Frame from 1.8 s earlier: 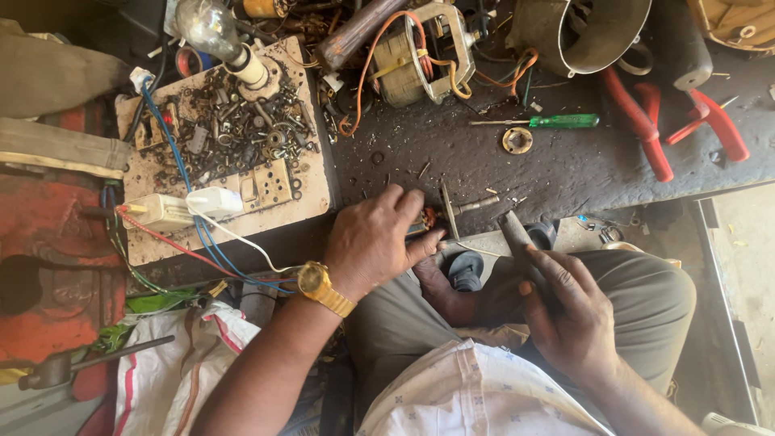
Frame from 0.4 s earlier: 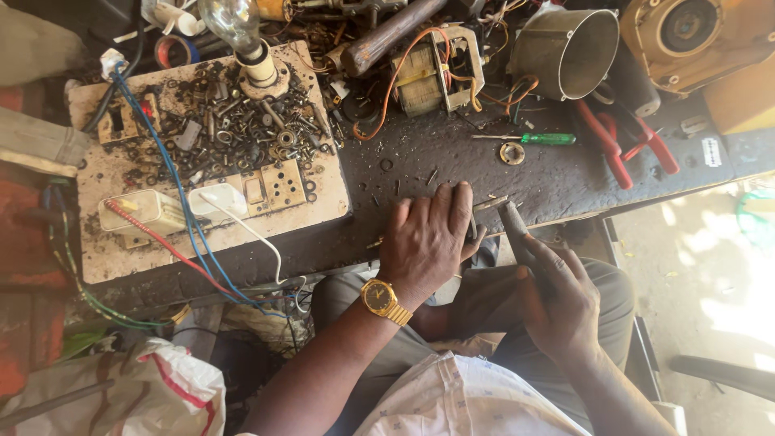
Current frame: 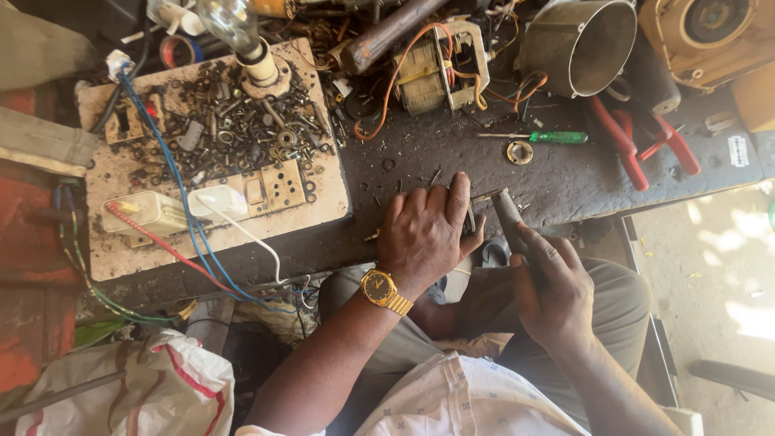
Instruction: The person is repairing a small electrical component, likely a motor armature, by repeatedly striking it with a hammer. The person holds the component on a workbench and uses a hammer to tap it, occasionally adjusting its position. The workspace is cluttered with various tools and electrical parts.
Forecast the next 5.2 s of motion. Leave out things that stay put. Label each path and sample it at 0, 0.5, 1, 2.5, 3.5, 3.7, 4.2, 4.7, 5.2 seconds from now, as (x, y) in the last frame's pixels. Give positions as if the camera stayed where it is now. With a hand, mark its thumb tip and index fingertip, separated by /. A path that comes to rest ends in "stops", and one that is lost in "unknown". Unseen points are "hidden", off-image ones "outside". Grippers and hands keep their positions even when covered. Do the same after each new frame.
flat metal file: (517, 233) (495, 198) (494, 210) (485, 177) (545, 247) (521, 228) (506, 229) (495, 215) (489, 183)
motor armature with shaft and fan disc: (438, 216) (434, 213) (433, 210) (430, 206) stops
right hand: (517, 260)/(524, 225) (494, 228)/(497, 193) (493, 237)/(491, 194) (487, 221)/(485, 176) (543, 274)/(558, 243) (525, 257)/(533, 224) (510, 252)/(517, 220) (493, 237)/(496, 197) (491, 218)/(496, 177)

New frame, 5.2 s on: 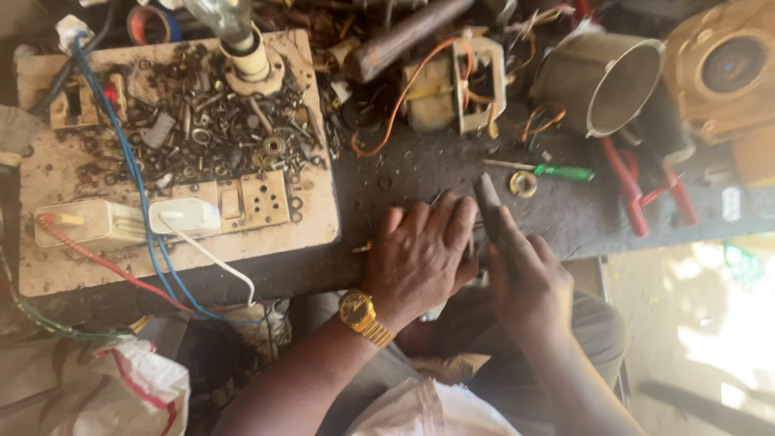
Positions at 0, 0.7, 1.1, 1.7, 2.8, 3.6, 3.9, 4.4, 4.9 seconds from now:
flat metal file: (496, 218) (499, 223) (492, 220) (603, 259) (497, 220) (503, 242) (496, 214) (501, 254) (600, 262)
right hand: (495, 254)/(505, 214) (496, 257)/(507, 214) (485, 251)/(499, 209) (584, 291)/(603, 262) (495, 254)/(508, 216) (499, 262)/(505, 219) (495, 243)/(504, 203) (495, 268)/(504, 229) (600, 298)/(613, 266)

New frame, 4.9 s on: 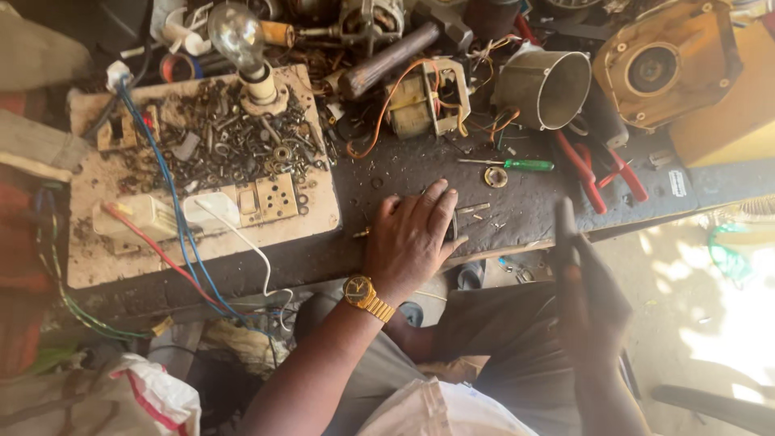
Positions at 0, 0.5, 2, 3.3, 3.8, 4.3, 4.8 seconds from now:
flat metal file: (566, 240) (520, 261) (482, 217) (477, 191) (566, 271) (523, 261) (490, 226)
left hand: (462, 242)/(451, 190) (478, 249)/(461, 192) (465, 236)/(456, 183) (466, 242)/(457, 184) (474, 244)/(462, 188) (478, 245)/(468, 186) (476, 230)/(464, 177)
right hand: (568, 269)/(578, 242) (521, 289)/(534, 256) (481, 241)/(486, 206) (478, 217)/(484, 183) (571, 294)/(584, 267) (525, 291)/(539, 259) (491, 249)/(499, 216)

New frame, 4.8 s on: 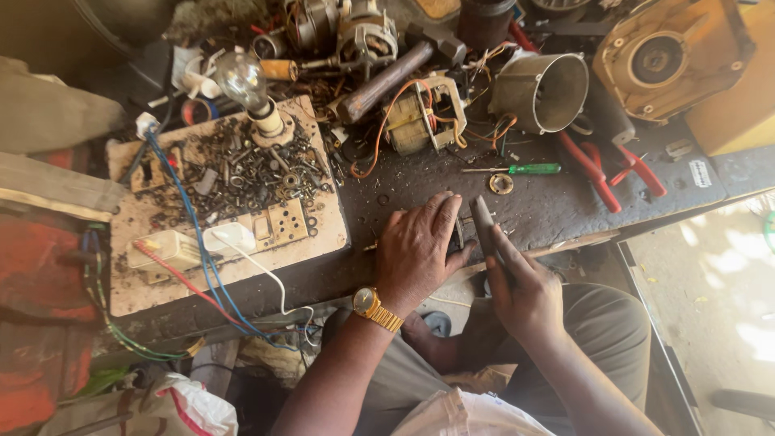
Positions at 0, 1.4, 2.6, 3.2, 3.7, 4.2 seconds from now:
flat metal file: (489, 239) (473, 214) (531, 249) (471, 210) (470, 213) (482, 241)
left hand: (473, 244)/(454, 192) (470, 242)/(444, 184) (472, 251)/(448, 194) (461, 252)/(453, 198) (456, 250)/(449, 195) (458, 245)/(447, 196)
right hand: (492, 262)/(497, 228) (476, 244)/(479, 205) (537, 277)/(549, 249) (477, 240)/(481, 210) (476, 248)/(479, 211) (485, 256)/(483, 220)

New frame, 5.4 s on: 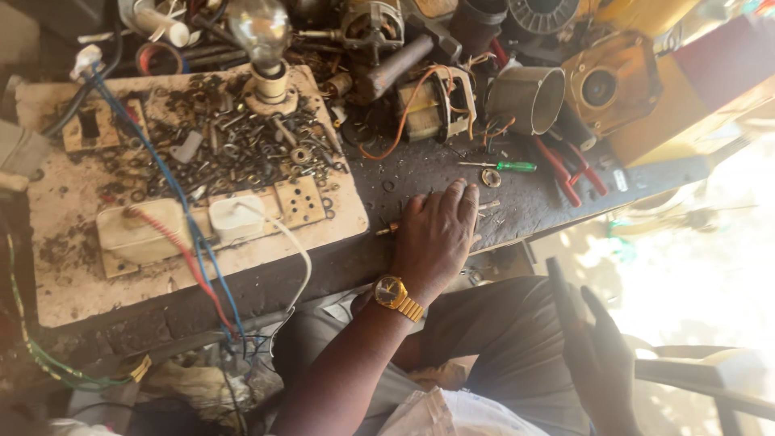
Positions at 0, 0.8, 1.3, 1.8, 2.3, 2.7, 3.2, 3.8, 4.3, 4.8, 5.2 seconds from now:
flat metal file: (564, 300) (592, 347) (550, 297) (513, 245) (480, 217) (478, 210) (499, 229) (469, 207) (467, 203) (545, 258) (505, 253)
motor armature with shaft and fan disc: (440, 218) (436, 218) (454, 230) (455, 223) (454, 221) (457, 221) (456, 213) (455, 217) (450, 213) (455, 215) (462, 214)
left hand: (477, 231)/(472, 182) (479, 239)/(466, 185) (494, 251)/(475, 189) (481, 251)/(478, 190) (484, 240)/(473, 184) (484, 247)/(476, 188) (482, 243)/(476, 184) (480, 241)/(474, 183) (475, 240)/(474, 185) (488, 244)/(476, 193) (491, 243)/(484, 190)
right hand: (573, 325)/(584, 295) (603, 381)/(609, 361) (559, 331)/(565, 293) (520, 277)/(529, 246) (486, 246)/(493, 215) (489, 243)/(495, 210) (499, 255)/(507, 220) (483, 243)/(488, 207) (483, 237)/(485, 203) (554, 287)/(556, 263) (511, 285)/(520, 254)

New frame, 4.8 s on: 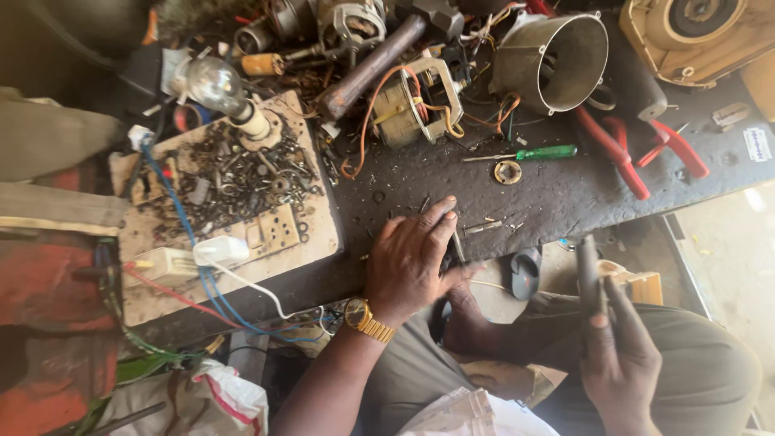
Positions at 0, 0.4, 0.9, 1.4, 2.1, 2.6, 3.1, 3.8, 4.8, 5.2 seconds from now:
flat metal file: (590, 279) (525, 273) (479, 218) (492, 231) (495, 228) (496, 243) (596, 261) (522, 264) (492, 240) (495, 234)
left hand: (480, 270)/(450, 215) (482, 269)/(457, 213) (472, 261)/(459, 205) (473, 253)/(457, 197) (478, 255)/(458, 196) (474, 265)/(454, 204) (478, 262)/(463, 203) (483, 257)/(459, 198) (476, 248)/(451, 190) (474, 251)/(449, 193)
right hand: (596, 318)/(608, 285) (532, 313)/(546, 276) (489, 258)/(493, 221) (498, 262)/(501, 221) (496, 261)/(501, 222) (499, 274)/(502, 232) (602, 294)/(624, 261) (534, 301)/(544, 269) (499, 265)/(496, 226) (500, 260)/(503, 222)

